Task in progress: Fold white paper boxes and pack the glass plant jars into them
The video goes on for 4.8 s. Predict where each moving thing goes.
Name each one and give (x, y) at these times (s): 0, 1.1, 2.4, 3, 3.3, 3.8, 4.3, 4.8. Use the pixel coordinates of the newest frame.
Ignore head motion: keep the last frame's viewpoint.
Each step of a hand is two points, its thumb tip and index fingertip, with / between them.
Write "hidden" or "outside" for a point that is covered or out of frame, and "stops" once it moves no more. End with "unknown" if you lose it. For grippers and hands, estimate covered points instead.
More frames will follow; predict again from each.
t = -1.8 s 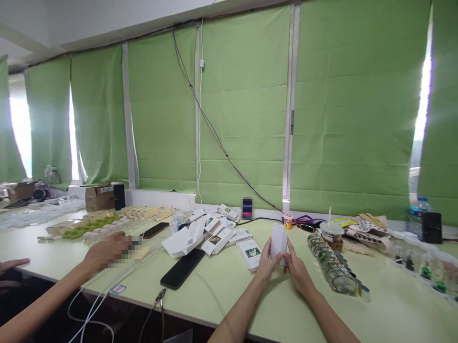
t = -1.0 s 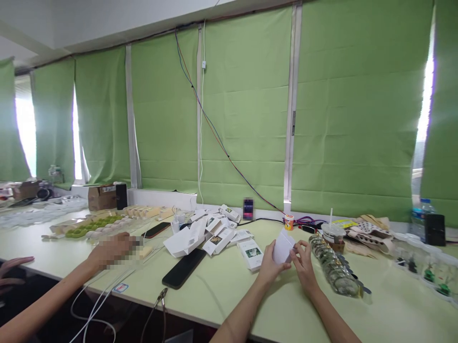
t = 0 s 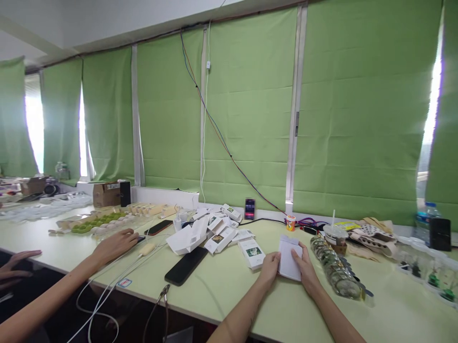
plain white paper box: (291, 259) (290, 259) (294, 255) (297, 250) stops
white paper box with green picture: (253, 252) (253, 252) (262, 254) (272, 248) (279, 246) (283, 263) (285, 265) (286, 251)
left hand: (282, 250)/(284, 259) (282, 264)/(288, 251) (263, 255)/(252, 248) (270, 252)/(262, 236) (277, 258)/(268, 236) (278, 253)/(269, 235) (277, 251)/(270, 238) (272, 246)/(272, 249)
right hand: (294, 248)/(295, 240) (290, 251)/(289, 250) (289, 256)/(287, 264) (281, 258)/(282, 243) (285, 256)/(283, 247) (289, 251)/(289, 239) (292, 248)/(290, 239) (298, 247)/(307, 239)

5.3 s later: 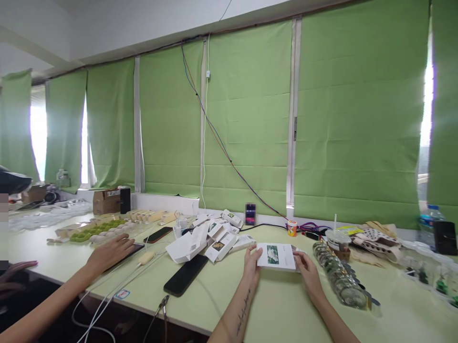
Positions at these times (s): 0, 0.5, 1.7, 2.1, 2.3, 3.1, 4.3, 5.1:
white paper box with green picture: (276, 256) (279, 251) (280, 248) (283, 252) (278, 251) (280, 251) (279, 246) (280, 260)
left hand: (261, 248)/(255, 246) (260, 246)/(257, 249) (282, 268)/(271, 240) (284, 270)/(280, 247) (282, 264)/(277, 247) (282, 267)/(277, 246) (277, 265)/(275, 243) (277, 259)/(275, 255)
right hand: (296, 256)/(293, 254) (301, 256)/(303, 249) (293, 264)/(287, 251) (296, 260)/(293, 253) (292, 262)/(289, 255) (296, 258)/(291, 253) (293, 259)/(290, 249) (288, 260)/(282, 256)

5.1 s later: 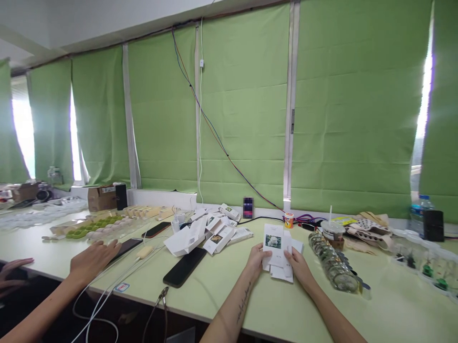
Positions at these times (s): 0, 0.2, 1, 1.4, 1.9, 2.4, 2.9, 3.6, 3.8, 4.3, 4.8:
left hand: (273, 250)/(271, 246) (272, 247)/(272, 248) (267, 244)/(268, 244) (265, 241)/(268, 244) (265, 239)/(270, 243) (270, 244)/(273, 244) (279, 255)/(263, 231) (270, 244)/(267, 237) (269, 243)/(269, 239) (269, 245)/(265, 239) (268, 246)/(263, 243)
right hand: (284, 250)/(279, 247) (284, 252)/(278, 249) (286, 249)/(284, 257) (285, 250)/(284, 256) (285, 251)/(280, 249) (280, 256)/(275, 249) (274, 270)/(271, 252) (283, 251)/(283, 242) (285, 250)/(282, 244) (285, 250)/(280, 243) (284, 251)/(276, 247)

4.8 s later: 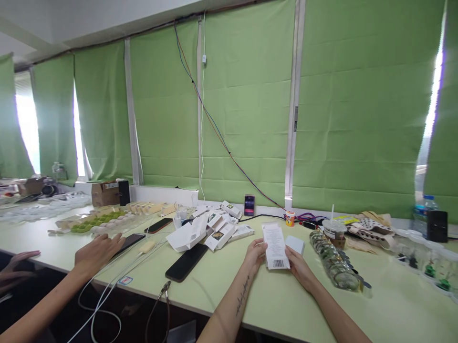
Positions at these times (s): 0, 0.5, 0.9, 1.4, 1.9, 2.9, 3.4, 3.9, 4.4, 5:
left hand: (269, 243)/(264, 241) (269, 243)/(267, 242) (268, 241)/(266, 238) (268, 243)/(267, 237) (268, 244)/(267, 237) (268, 243)/(266, 237) (271, 245)/(273, 237) (268, 238)/(261, 232) (270, 241)/(259, 227) (270, 240)/(269, 234)
right hand: (285, 249)/(277, 244) (284, 248)/(279, 246) (284, 245)/(279, 242) (285, 248)/(280, 241) (284, 248)/(281, 241) (283, 248)/(281, 242) (284, 249)/(279, 245) (282, 247)/(275, 246) (286, 246)/(285, 239) (281, 255)/(281, 237)

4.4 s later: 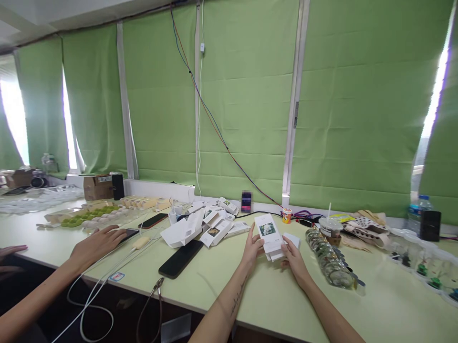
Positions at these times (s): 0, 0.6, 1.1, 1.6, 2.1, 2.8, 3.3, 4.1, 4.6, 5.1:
left hand: (266, 239)/(255, 224) (266, 237)/(265, 231) (273, 249)/(267, 228) (273, 251)/(267, 228) (271, 248)/(263, 227) (271, 249)/(263, 228) (273, 249)/(268, 231) (273, 250)/(268, 233) stops
right hand: (282, 244)/(281, 236) (277, 253)/(277, 235) (283, 247)/(288, 238) (284, 249)/(288, 240) (283, 245)/(284, 242) (284, 244)/(284, 240) (282, 245)/(284, 237) (282, 244)/(282, 235) (284, 244)/(281, 234) (286, 242)/(281, 235)

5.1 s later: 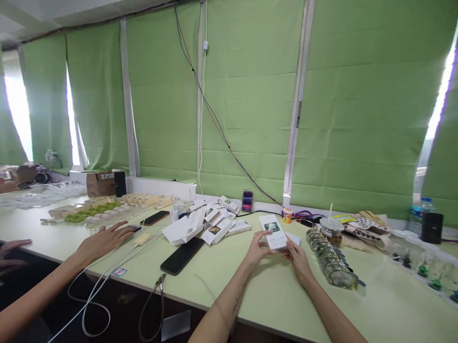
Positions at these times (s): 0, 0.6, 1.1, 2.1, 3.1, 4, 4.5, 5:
white paper box with green picture: (273, 232) (271, 243) (277, 246) (275, 251) (276, 250) (259, 235) (269, 259) (269, 258)
left hand: (275, 252)/(272, 234) (271, 244)/(263, 225) (274, 251)/(264, 235) (273, 242)/(266, 243) (277, 249)/(264, 239) (253, 230)/(246, 222) (268, 242)/(269, 235) (269, 241)/(270, 239)
right hand: (287, 241)/(281, 234) (278, 247)/(279, 236) (294, 241)/(288, 240) (282, 244)/(280, 235) (291, 241)/(287, 236) (290, 253)/(287, 244) stops

